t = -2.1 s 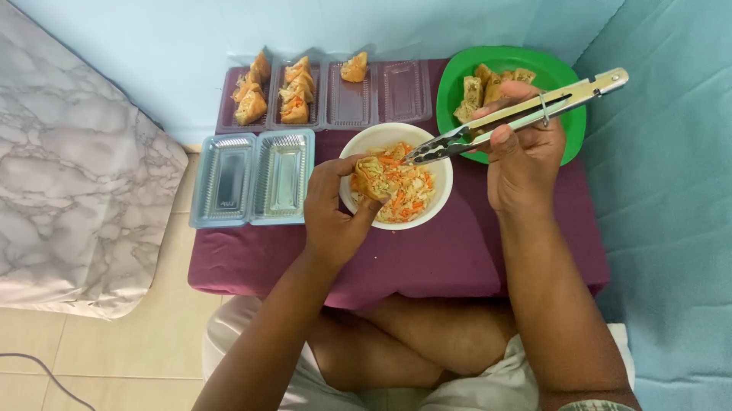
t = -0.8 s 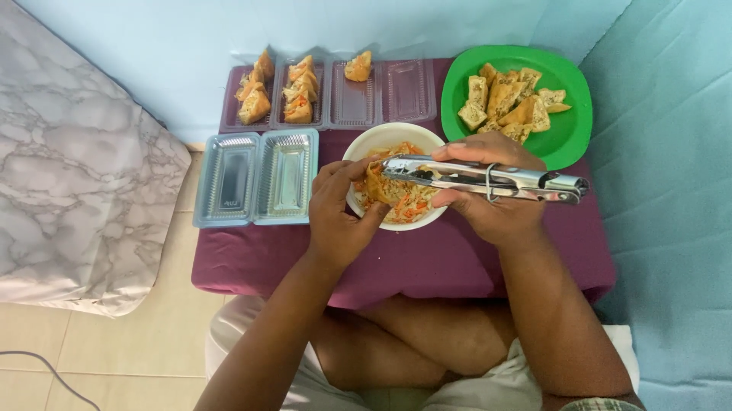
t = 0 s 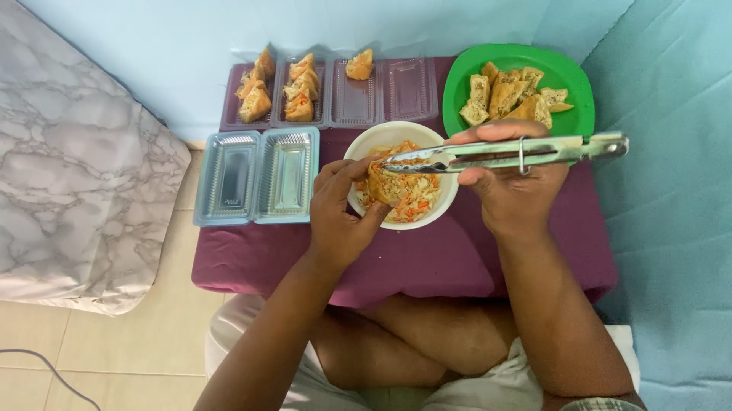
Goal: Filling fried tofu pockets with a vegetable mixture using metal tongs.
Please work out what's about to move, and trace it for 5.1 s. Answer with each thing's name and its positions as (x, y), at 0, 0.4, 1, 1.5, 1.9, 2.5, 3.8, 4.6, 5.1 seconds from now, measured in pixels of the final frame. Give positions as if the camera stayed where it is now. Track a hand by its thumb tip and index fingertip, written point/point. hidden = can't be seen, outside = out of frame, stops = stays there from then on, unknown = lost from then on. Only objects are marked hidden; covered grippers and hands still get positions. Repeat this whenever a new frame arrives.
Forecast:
metal tongs: (506, 154) (479, 131) (508, 146) (488, 181) (497, 159) (478, 135) (478, 141) (545, 121) (502, 145)
right hand: (457, 171)/(489, 135) (477, 129)/(483, 115) (462, 158)/(497, 129) (430, 199)/(463, 165) (446, 173)/(479, 148) (482, 131)/(488, 119) (461, 139)/(479, 128) (500, 133)/(543, 98) (462, 154)/(497, 133)

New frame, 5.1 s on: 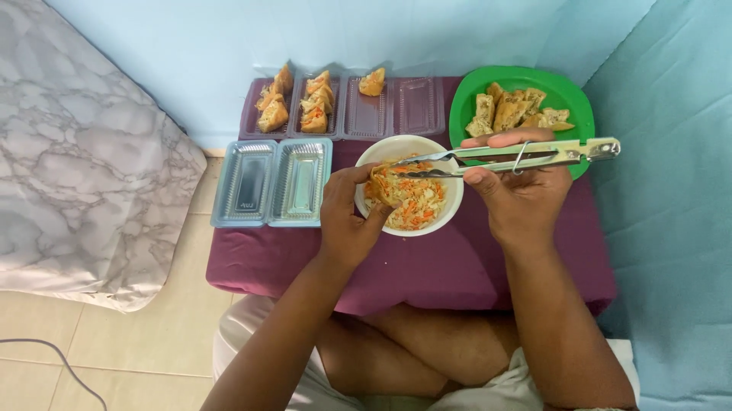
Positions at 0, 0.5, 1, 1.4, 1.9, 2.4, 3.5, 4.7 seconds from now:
metal tongs: (506, 158) (495, 158) (512, 154) (506, 144) (460, 160) (523, 139) (474, 209) (499, 223)
right hand: (468, 165)/(501, 147) (458, 164)/(487, 147) (471, 163)/(502, 142) (462, 167)/(484, 134) (429, 189)/(440, 163) (490, 143)/(513, 127) (423, 214)/(453, 195) (447, 220)/(463, 192)

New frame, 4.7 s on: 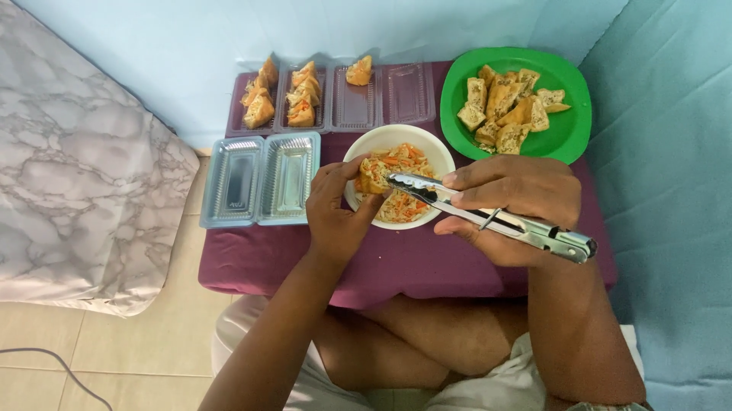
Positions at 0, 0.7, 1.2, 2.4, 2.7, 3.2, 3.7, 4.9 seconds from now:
metal tongs: (489, 215) (471, 207) (453, 213) (435, 224) (433, 230) (449, 234) (477, 217) (466, 202)
right hand: (435, 214)/(451, 183) (415, 202)/(439, 182) (414, 213)/(427, 206) (405, 212)/(416, 207) (402, 225)/(412, 218) (416, 235)/(424, 230) (442, 221)/(451, 212) (429, 196)/(445, 184)

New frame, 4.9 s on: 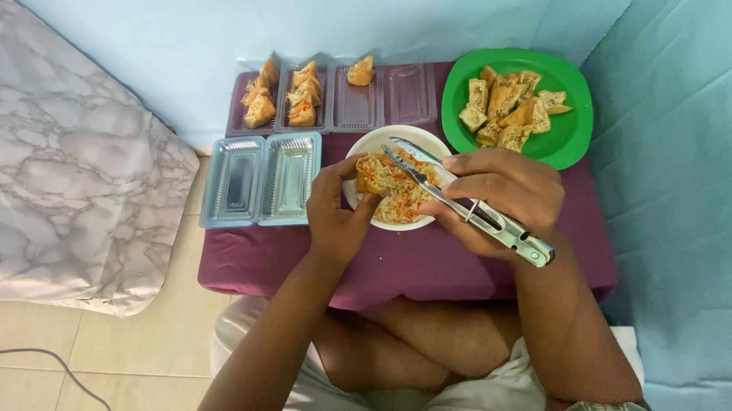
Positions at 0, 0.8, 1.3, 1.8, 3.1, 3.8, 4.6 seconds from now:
metal tongs: (467, 203) (430, 228) (435, 229) (458, 224) (442, 169) (460, 166) (505, 145)
right hand: (430, 197)/(446, 186) (403, 225)/(413, 222) (408, 225)/(419, 225) (430, 225)/(437, 222) (418, 198)/(425, 155) (431, 195)/(441, 159) (467, 146)/(503, 132)

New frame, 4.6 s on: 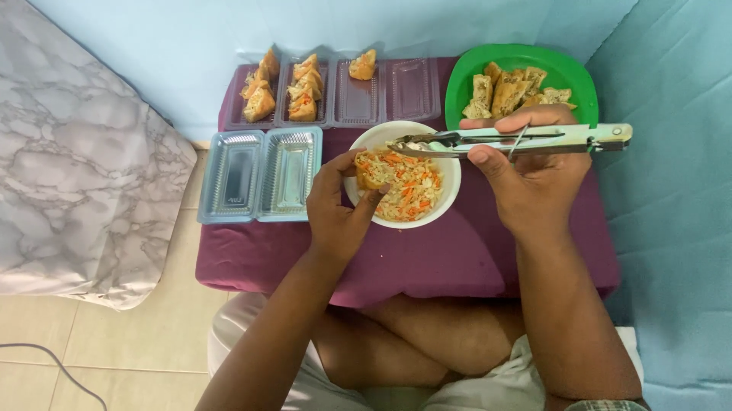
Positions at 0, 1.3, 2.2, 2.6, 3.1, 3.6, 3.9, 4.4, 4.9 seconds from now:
metal tongs: (510, 142) (455, 219) (473, 199) (489, 196) (460, 153) (459, 153) (457, 151) (445, 160) (448, 165)
fried tofu pocket: (371, 171) (375, 176) (376, 175) (375, 177) (371, 175) (366, 174) (363, 179) stops
left hand: (386, 187)/(359, 152) (389, 190)/(368, 156) (389, 188)/(367, 157) (385, 191)/(364, 158) (382, 187)/(357, 157) (379, 183)/(353, 154) (376, 189)/(352, 160) stops
right hand: (471, 143)/(508, 129) (418, 214)/(427, 212) (434, 207)/(451, 195) (445, 205)/(463, 191) (435, 162)/(457, 112) (441, 164)/(443, 135) (441, 165)/(448, 144) (430, 166)/(447, 152) (432, 166)/(443, 165)

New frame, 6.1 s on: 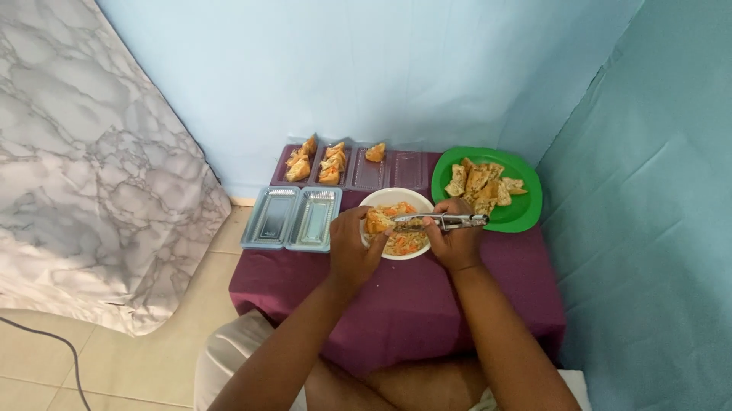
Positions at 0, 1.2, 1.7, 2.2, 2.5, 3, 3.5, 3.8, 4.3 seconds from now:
metal tongs: (439, 221) (439, 186) (450, 192) (438, 198) (450, 192) (468, 190) (463, 196) (470, 198) (432, 240)
fried tofu pocket: (379, 223) (382, 210) (380, 205) (374, 205) (375, 207) (381, 212) (378, 211) (377, 211) (372, 210)
left hand: (389, 230)/(369, 210) (382, 226)/(380, 195) (373, 217)/(375, 191) (372, 217)/(368, 190) (375, 219)/(369, 190) (382, 225)/(374, 197) (379, 225)/(369, 195) (378, 225)/(370, 194) (376, 217)/(368, 193)
right hand: (420, 216)/(434, 216) (423, 205)/(427, 187) (430, 204)/(442, 183) (418, 213)/(430, 193) (431, 203)/(442, 187) (453, 195)/(466, 184) (441, 214)/(461, 187) (444, 210)/(471, 188) (408, 236)/(417, 226)

